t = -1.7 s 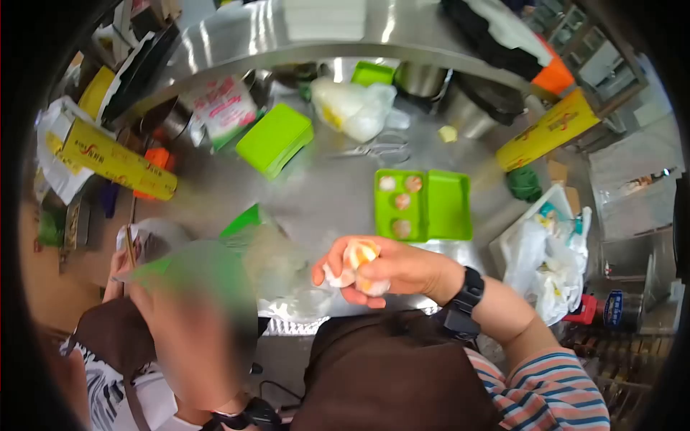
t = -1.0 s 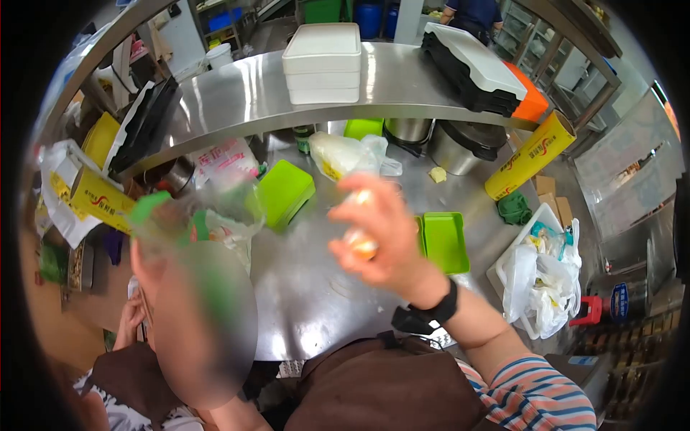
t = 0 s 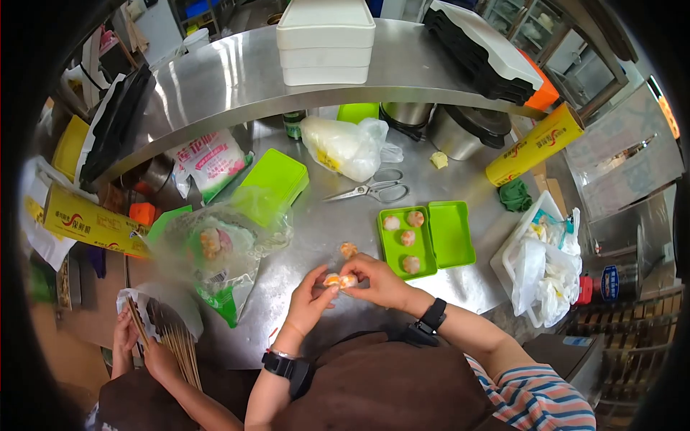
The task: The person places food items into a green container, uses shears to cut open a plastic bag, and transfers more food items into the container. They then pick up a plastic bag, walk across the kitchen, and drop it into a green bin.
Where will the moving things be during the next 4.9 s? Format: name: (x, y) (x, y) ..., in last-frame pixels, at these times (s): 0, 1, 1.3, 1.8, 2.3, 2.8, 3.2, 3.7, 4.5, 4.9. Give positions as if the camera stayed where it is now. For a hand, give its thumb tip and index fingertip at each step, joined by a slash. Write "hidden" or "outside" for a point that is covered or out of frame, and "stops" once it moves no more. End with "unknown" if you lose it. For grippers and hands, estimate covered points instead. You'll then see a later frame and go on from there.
metal kitchen shears: (367, 190) (367, 190) (367, 190) (367, 190) (367, 190) (367, 190) (367, 190) (378, 191) (366, 303) (377, 302)
orange and white striped food ball: (348, 280) (336, 256) (329, 254) (387, 277) (436, 294) (414, 312) (348, 303) (323, 292) stops
orange and white striped food ball: (332, 281) (350, 243) hidden hidden hidden (494, 340) (370, 318) (316, 300) (313, 338) (313, 338)
left hand: (335, 288)/(329, 271) (326, 275)/(321, 256) (318, 267)/(315, 252) (308, 283)/(310, 266) (320, 296)/(323, 281) (381, 312)/(378, 292) (338, 311)/(327, 298) (327, 304)/(309, 292) (330, 320)/(315, 323) (334, 313)/(326, 320)
right hand: (349, 291)/(344, 274) (396, 286)/(392, 281) (397, 289)/(393, 284) (394, 289)/(392, 283) (427, 307)/(432, 288) (401, 317)/(398, 303) (398, 199)/(393, 190) (404, 186)/(400, 179) (378, 327)/(376, 320) (384, 318)/(385, 319)

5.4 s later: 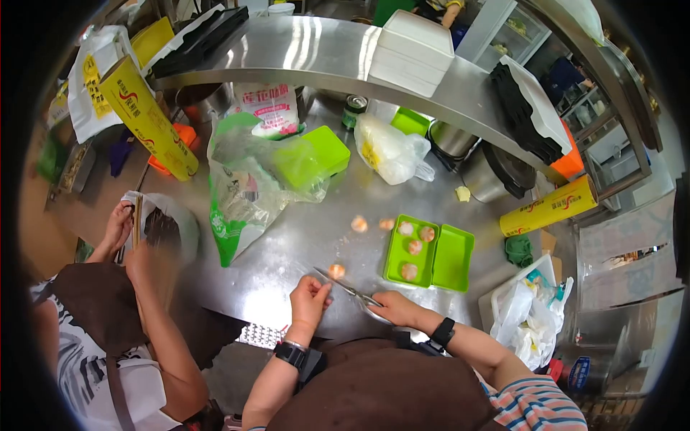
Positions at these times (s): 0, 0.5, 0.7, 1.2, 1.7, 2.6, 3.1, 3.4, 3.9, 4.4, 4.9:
metal kitchen shears: (358, 295) (374, 294) (389, 311) (425, 315) (430, 311) (436, 310) (370, 310) (367, 313) (368, 318) (367, 320) (363, 325)
orange and white striped food ball: (386, 224) (400, 194) stops
orange and white striped food ball: (359, 224) (380, 187) stops
orange and white striped food ball: (336, 270) (336, 270) (336, 270) (399, 259) (376, 249) (346, 236) stops
frosty white and orange food ball: (405, 228) (405, 228) (405, 228) (405, 228) (405, 228) (355, 279) (327, 297) (321, 299) (323, 306) (321, 307) (316, 309)
left hand: (330, 286)/(319, 289) (329, 289)/(322, 287) (321, 274)/(317, 267) (370, 267)/(375, 254) (390, 243)/(399, 226) (373, 291)/(366, 263) (345, 308)/(334, 286) (334, 311)/(328, 288) (337, 315)/(331, 297) (334, 315)/(328, 297) (330, 316)/(323, 300)
right hand: (366, 311)/(374, 309) (392, 312)/(397, 312) (408, 328)/(416, 321) (442, 332)/(449, 320) (449, 326)/(456, 313) (437, 336)/(440, 307) (380, 339)/(384, 305) (379, 337)/(383, 308) (378, 335)/(385, 314) (377, 335)/(383, 317) (370, 341)/(377, 329)

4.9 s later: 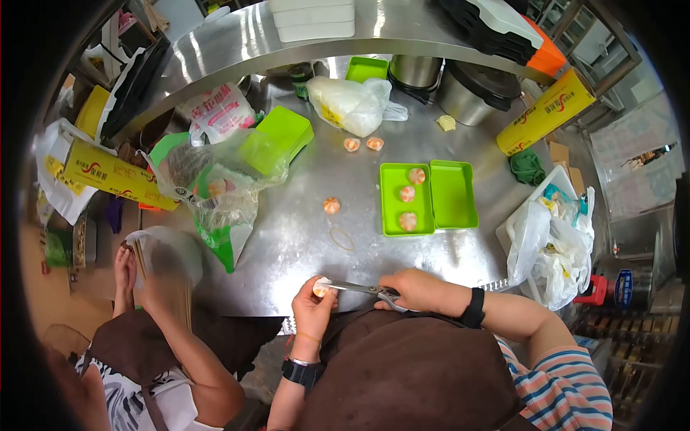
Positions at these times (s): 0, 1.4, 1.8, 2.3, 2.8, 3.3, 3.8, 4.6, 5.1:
metal kitchen shears: (373, 290) (374, 279) (397, 278) (438, 276) (439, 278) (438, 277) (439, 278) (434, 282) (365, 275)
orange and white striped food ball: (351, 144) (351, 144) (351, 144) (351, 144) (351, 144) (351, 144) (351, 144) (320, 237) (307, 272)
orange and white striped food ball: (332, 205) (332, 205) (332, 205) (332, 205) (332, 206) (333, 224) (392, 218) stops
frosty white and orange food ball: (321, 287) (316, 288) (309, 289) (362, 223) (394, 186) stops
left hand: (334, 290)/(324, 276) (327, 292)/(316, 270) (297, 281)/(312, 277) (370, 227)/(365, 212) (338, 205)/(334, 186) (335, 233)/(334, 209) (364, 198)/(361, 179) (328, 239)/(322, 221) (321, 278)/(299, 252)
right hand: (380, 307)/(386, 292) (380, 298)/(384, 282) (403, 296)/(406, 281) (448, 290)/(445, 276) (453, 291)/(447, 271) (452, 291)/(445, 272) (449, 291)/(446, 272) (438, 299)/(440, 279) (378, 295)/(377, 267)

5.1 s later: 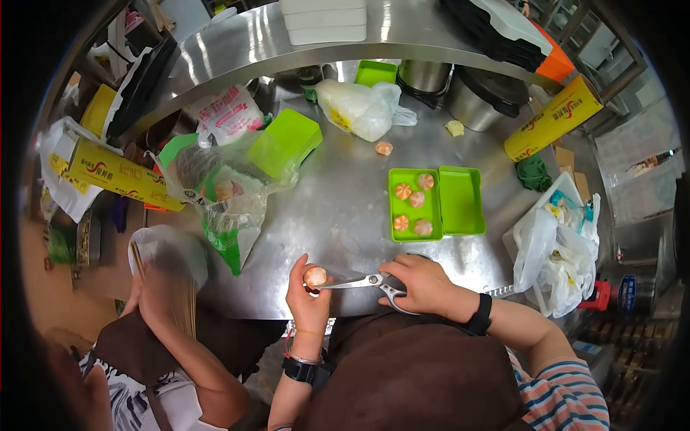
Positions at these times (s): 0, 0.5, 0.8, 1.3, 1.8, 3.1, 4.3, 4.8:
metal kitchen shears: (373, 280) (370, 282) (372, 281) (373, 285) (377, 285) (377, 294) (382, 295) (385, 294)
orange and white striped food ball: (315, 277) (316, 277) (318, 276) (318, 278) (319, 279) (323, 290) (319, 295) (319, 295)
left hand: (329, 282)/(307, 256) (332, 278)/(310, 257) (337, 277)/(320, 262) (337, 279)/(321, 264) (339, 279)/(323, 265) (303, 276)/(328, 280) (294, 278)/(327, 288) (303, 279)/(327, 290)
right hand: (386, 300)/(386, 272) (383, 303)/(383, 276) (383, 302)/(384, 275) (385, 304)/(384, 278) (388, 299)/(387, 274) (386, 309)/(387, 287) (388, 318)/(386, 291) (390, 316)/(389, 292)

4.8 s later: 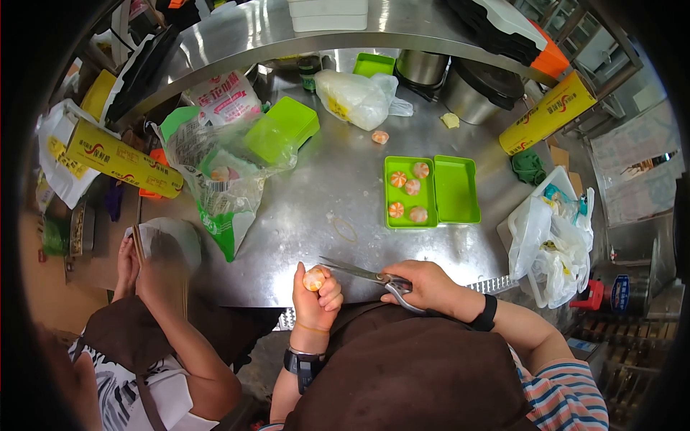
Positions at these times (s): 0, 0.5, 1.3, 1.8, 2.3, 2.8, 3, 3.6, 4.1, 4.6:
orange and white striped food ball: (314, 279) (318, 280) (321, 278) (318, 276) (314, 259) (347, 272) (348, 273) (326, 256) stops
left hand: (298, 263)/(322, 274) (302, 264)/(322, 267) (305, 259)/(327, 268) (296, 261)/(323, 266) (311, 258)/(310, 248) (344, 276)/(323, 252) (355, 284)/(346, 264) (334, 263)/(324, 250) (333, 264)/(320, 250) (332, 263)/(318, 248)
right hand: (386, 300)/(384, 275) (388, 299)/(387, 274) (391, 300)/(385, 276) (391, 300)/(387, 273) (389, 290)/(393, 274) (377, 284)/(381, 276) (379, 279)/(382, 275) (378, 287)/(379, 279) stops

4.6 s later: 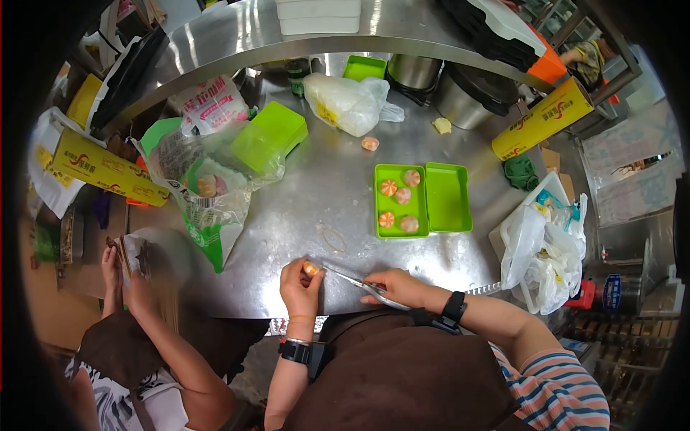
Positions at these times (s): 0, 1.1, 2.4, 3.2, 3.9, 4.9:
metal kitchen shears: (362, 284) (365, 282) (370, 279) (363, 281) (362, 280) (373, 270)
right hand: (364, 301)/(367, 291) (368, 298)/(367, 283) (377, 300)/(375, 283) (365, 296)/(362, 280) (367, 298)/(368, 287) (373, 287)/(374, 282)

